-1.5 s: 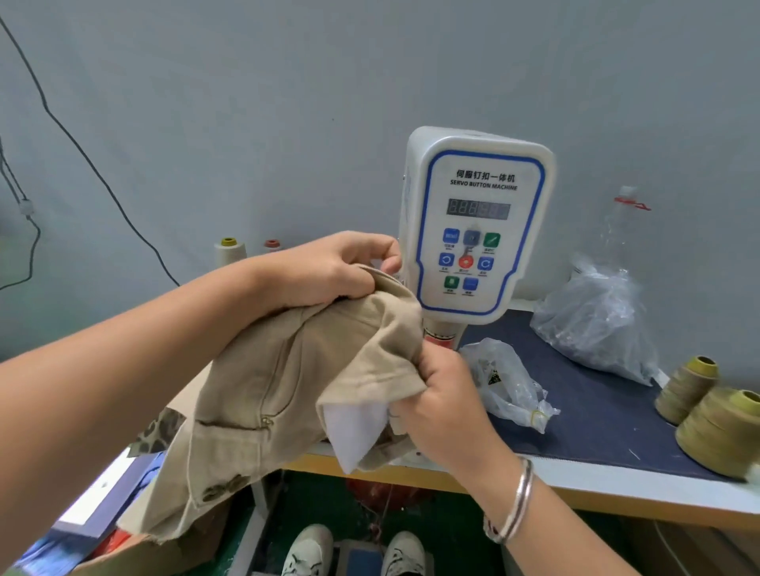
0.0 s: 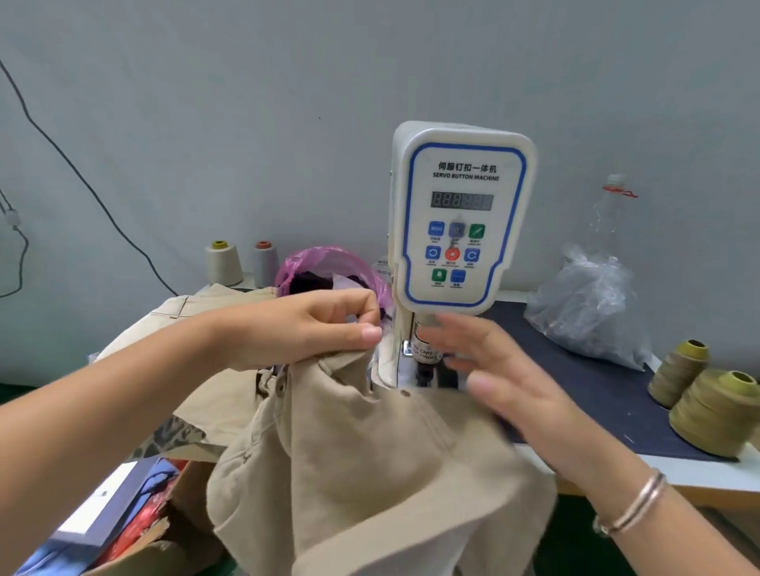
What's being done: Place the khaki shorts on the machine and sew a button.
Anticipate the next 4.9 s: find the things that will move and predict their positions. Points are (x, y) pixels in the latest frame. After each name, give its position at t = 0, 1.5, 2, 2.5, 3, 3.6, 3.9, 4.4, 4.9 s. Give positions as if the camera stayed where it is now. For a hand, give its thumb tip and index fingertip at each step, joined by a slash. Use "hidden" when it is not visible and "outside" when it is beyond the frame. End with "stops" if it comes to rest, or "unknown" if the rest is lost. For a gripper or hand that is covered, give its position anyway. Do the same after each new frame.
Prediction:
khaki shorts: (374, 475) (430, 475) (433, 478) (428, 484) (429, 486) (428, 485) (429, 484) (413, 479) (404, 482)
left hand: (383, 327)/(356, 335) (398, 398)/(398, 402) (401, 398)/(407, 399) (401, 398)/(404, 399) (398, 397)/(405, 398) (404, 394)/(402, 404) (397, 378)/(408, 398) (373, 372)/(389, 394) (400, 394)/(406, 409)
right hand: (457, 384)/(426, 319) (435, 391)/(431, 380) (446, 410)/(439, 377) (450, 401)/(447, 368) (451, 399)/(448, 368) (452, 401)/(444, 373) (455, 390)/(443, 387) (522, 364)/(514, 371) (498, 373)/(492, 373)

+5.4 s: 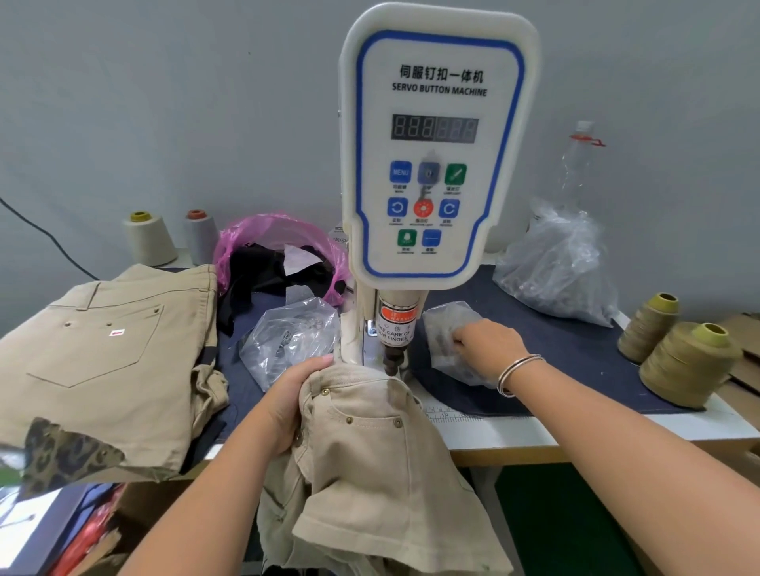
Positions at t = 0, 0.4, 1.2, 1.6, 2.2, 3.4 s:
khaki shorts: (370, 475) (371, 478) (375, 484) (384, 490) stops
small metal button cap: hidden hidden (462, 343) (412, 363) (395, 377) (393, 377)
left hand: (338, 362)/(355, 382) (337, 362)/(352, 378) (350, 378)/(341, 389) (357, 383)/(330, 397) (360, 401)/(334, 409) (379, 377)/(384, 378)
right hand: (463, 343)/(457, 343) (460, 356)/(462, 349) (470, 332)/(469, 348) (413, 367)/(417, 376) (391, 375)/(391, 385) (392, 378)/(389, 385)

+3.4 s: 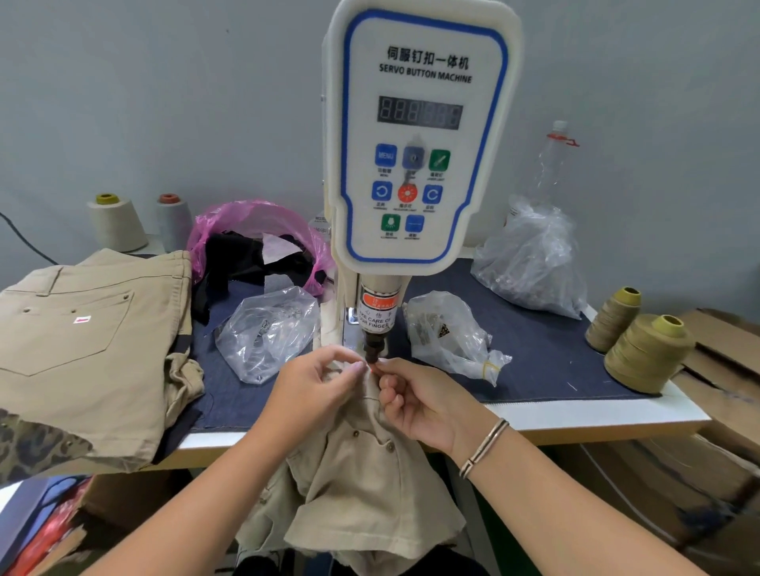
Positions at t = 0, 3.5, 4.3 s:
khaki shorts: (356, 475) (324, 479) (323, 481)
left hand: (358, 365)/(364, 366) (298, 383)/(301, 367) (299, 374)/(308, 367)
right hand: (371, 365)/(368, 372) (273, 319)/(266, 323) (278, 320)/(269, 322)

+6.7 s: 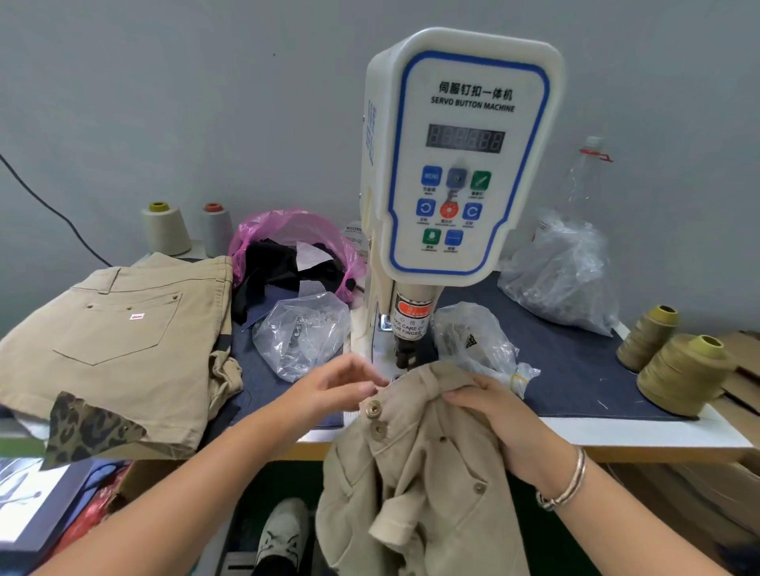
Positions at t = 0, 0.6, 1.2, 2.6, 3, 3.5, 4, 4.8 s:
khaki shorts: (422, 475) (387, 468) (384, 468) (384, 460) stops
left hand: (375, 387)/(382, 383) (370, 369)/(359, 383) (389, 408)/(381, 402) (363, 375)/(375, 372) (357, 392)/(376, 380) (357, 388)/(377, 380) (359, 388)/(378, 378) (358, 378)/(372, 392)
right hand: (434, 397)/(422, 386) (479, 407)/(455, 370) (429, 384)/(429, 392) (435, 350)/(416, 360) (433, 354)/(414, 362) (434, 353)/(415, 360) (434, 353)/(414, 359) (434, 364)/(413, 380)

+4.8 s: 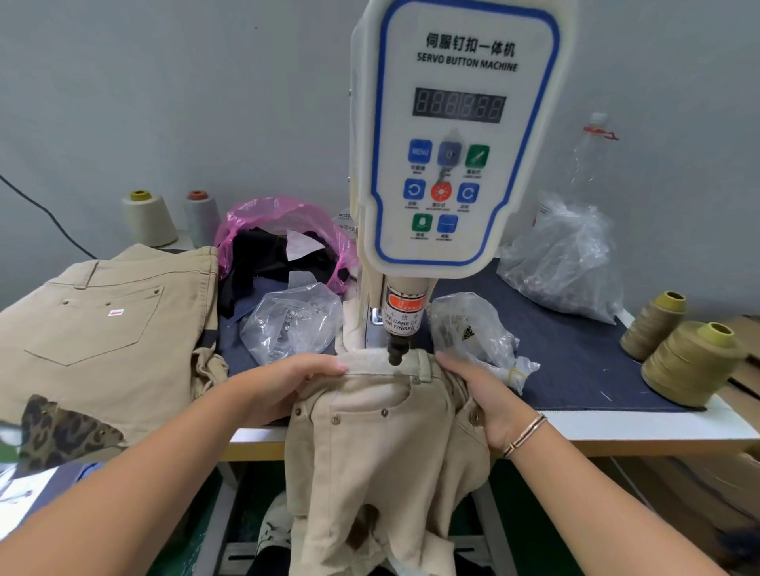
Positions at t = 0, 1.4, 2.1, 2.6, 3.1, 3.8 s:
khaki shorts: (382, 457) (321, 445) (132, 434) (236, 415) (222, 419) (129, 282)
left hand: (347, 376)/(364, 388) (296, 292)/(240, 285) (148, 240)/(178, 248) (162, 360)/(137, 383) (154, 402)/(163, 387) (7, 248)/(18, 204)
right hand: (429, 358)/(408, 375) (432, 367)/(443, 370) (297, 395)/(312, 341) (294, 378)/(308, 350) (287, 383)/(268, 350) (218, 225)/(196, 181)

